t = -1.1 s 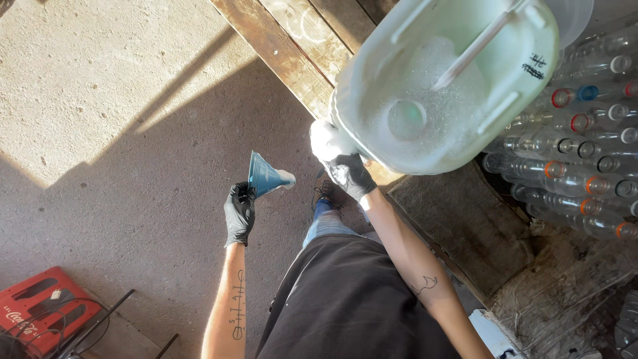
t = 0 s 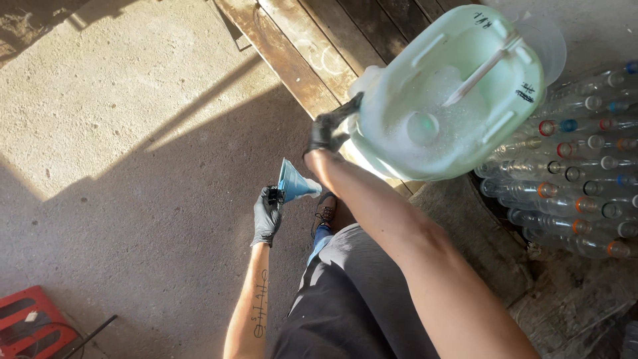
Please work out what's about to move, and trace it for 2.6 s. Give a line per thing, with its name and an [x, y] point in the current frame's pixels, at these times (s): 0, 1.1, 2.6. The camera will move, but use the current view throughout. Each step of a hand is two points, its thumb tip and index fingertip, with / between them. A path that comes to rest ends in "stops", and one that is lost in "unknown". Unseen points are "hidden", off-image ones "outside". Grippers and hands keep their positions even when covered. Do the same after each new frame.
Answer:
blue plastic funnel: [295, 182] [397, 225] [448, 214]
translucent plastic pitcher: [540, 48] [540, 48] [502, 58]
left hand: [281, 190]/[279, 188] [382, 239]/[386, 233] [519, 78]/[505, 87]
right hand: [344, 140]/[344, 128] [412, 244]/[430, 230] [459, 300]/[461, 292]

